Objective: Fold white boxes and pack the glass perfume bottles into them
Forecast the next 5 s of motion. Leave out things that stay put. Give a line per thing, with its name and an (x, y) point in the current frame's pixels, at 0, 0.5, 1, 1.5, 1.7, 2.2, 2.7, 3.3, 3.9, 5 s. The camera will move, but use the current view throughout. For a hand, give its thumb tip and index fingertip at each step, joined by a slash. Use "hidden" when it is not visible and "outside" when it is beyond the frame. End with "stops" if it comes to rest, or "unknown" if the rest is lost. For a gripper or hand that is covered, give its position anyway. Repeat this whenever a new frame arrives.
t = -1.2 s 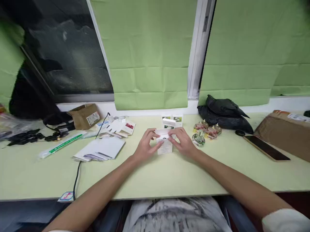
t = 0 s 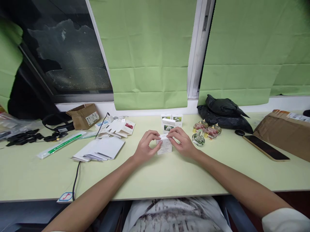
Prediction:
white box with green flower picture: (165, 144) (164, 144) (165, 143) (162, 141) (154, 134) (148, 129) stops
white box with green flower picture: (169, 126) (169, 126) (169, 126) (169, 126) (169, 126) (169, 126) (168, 129) (161, 132) stops
left hand: (160, 143)/(160, 140) (156, 141)/(162, 137) (162, 144)/(160, 134) (161, 144)/(159, 138) (154, 137)/(149, 135) (147, 133)/(144, 128) (148, 131)/(143, 128) (162, 141)/(157, 127) (158, 136)/(156, 130) (158, 138)/(157, 132)
right hand: (171, 138)/(167, 138) (170, 139)/(168, 133) (170, 143)/(166, 134) (173, 137)/(169, 131) (175, 133)/(174, 128) (176, 133)/(179, 126) (174, 135)/(175, 128) (167, 143)/(165, 134) (167, 144)/(162, 139) (184, 125)/(184, 129)

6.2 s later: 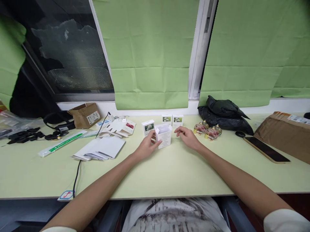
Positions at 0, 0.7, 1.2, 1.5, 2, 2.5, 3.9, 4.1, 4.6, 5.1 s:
white box with green flower picture: (164, 137) (163, 136) (163, 136) (163, 136) (163, 136) (164, 136) (168, 142) stops
round glass perfume bottle with green print: hidden (181, 138) (179, 138) (179, 136) (179, 135) (179, 129) (169, 133) (168, 133) (167, 135) (166, 134)
left hand: (161, 141)/(159, 134) (161, 140)/(159, 134) (161, 140)/(159, 133) (161, 140)/(159, 133) (161, 140)/(159, 133) (161, 141)/(160, 133) (165, 146)/(160, 135) (166, 145)/(161, 132) (167, 145)/(165, 137) (167, 145)/(162, 142)
right hand: (180, 133)/(174, 134) (184, 140)/(176, 138) (185, 142)/(175, 138) (181, 142)/(177, 134) (175, 136)/(179, 135) (180, 126)/(179, 126) (174, 132)/(174, 132) (173, 132)/(173, 131) (171, 135)/(170, 131) (171, 136)/(167, 129)

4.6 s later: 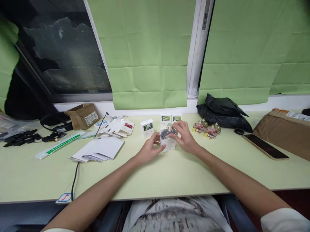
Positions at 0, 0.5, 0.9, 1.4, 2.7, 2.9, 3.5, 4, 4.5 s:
left hand: (166, 145)/(165, 137) (166, 145)/(161, 141) (166, 145)/(164, 138) (167, 145)/(165, 138) (164, 145)/(157, 135) (164, 145)/(162, 137) (164, 145)/(164, 137) (163, 145)/(163, 138) (163, 144)/(159, 133)
right hand: (170, 134)/(169, 131) (170, 136)/(166, 129) (171, 139)/(160, 134) (170, 139)/(166, 137) (170, 138)/(168, 134) (171, 138)/(168, 135) (179, 127)/(176, 125) (176, 130)/(173, 125) (174, 132)/(172, 130)

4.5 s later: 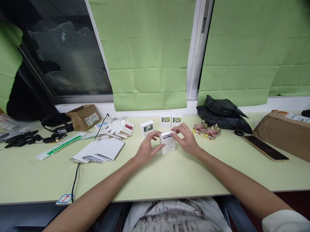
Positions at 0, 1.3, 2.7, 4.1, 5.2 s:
left hand: (164, 145)/(160, 134) (163, 140)/(165, 138) (162, 140)/(161, 133) (171, 152)/(169, 136) (169, 155)/(169, 135)
right hand: (174, 133)/(172, 131) (173, 136)/(170, 135) (172, 137)/(166, 135) (170, 141)/(166, 139) (171, 139)/(169, 139)

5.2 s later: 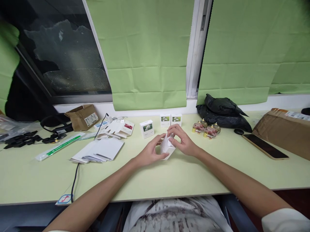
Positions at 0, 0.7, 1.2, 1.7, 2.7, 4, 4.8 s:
white box with green flower picture: (168, 147) (167, 148) (166, 148) (165, 147) (165, 146) (165, 147) (162, 143)
left hand: (168, 154)/(168, 134) (168, 150)/(169, 135) (167, 150)/(171, 136) (168, 150)/(167, 134) (167, 150)/(165, 138) (165, 148)/(169, 136) (162, 141)/(161, 129)
right hand: (170, 138)/(168, 138) (170, 137)/(168, 138) (170, 137)/(170, 139) (170, 137)/(169, 135) (171, 134)/(172, 135) (169, 136)/(171, 136) (165, 148)/(163, 133)

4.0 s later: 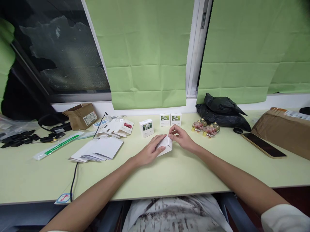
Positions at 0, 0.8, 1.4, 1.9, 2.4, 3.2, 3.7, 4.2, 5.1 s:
white box with green flower picture: (147, 128) (147, 128) (147, 128) (147, 128) (147, 128) (147, 128) (157, 133) (157, 132) (164, 128)
white box with green flower picture: (164, 146) (162, 142) (162, 139) (162, 139) (165, 139) (173, 130) (170, 131) (173, 130) (176, 128)
left hand: (165, 147)/(169, 135) (162, 140)/(160, 128) (161, 140)/(159, 128) (163, 142)/(160, 128) (163, 142)/(163, 136) (146, 131)/(144, 129) (155, 136)/(156, 132) (154, 135)/(151, 131) (158, 139)/(159, 132)
right hand: (169, 135)/(171, 135) (164, 147)/(163, 132) (166, 143)/(163, 130) (165, 145)/(164, 130) (167, 142)/(167, 129) (176, 131)/(177, 123) (175, 132)/(173, 128) unknown

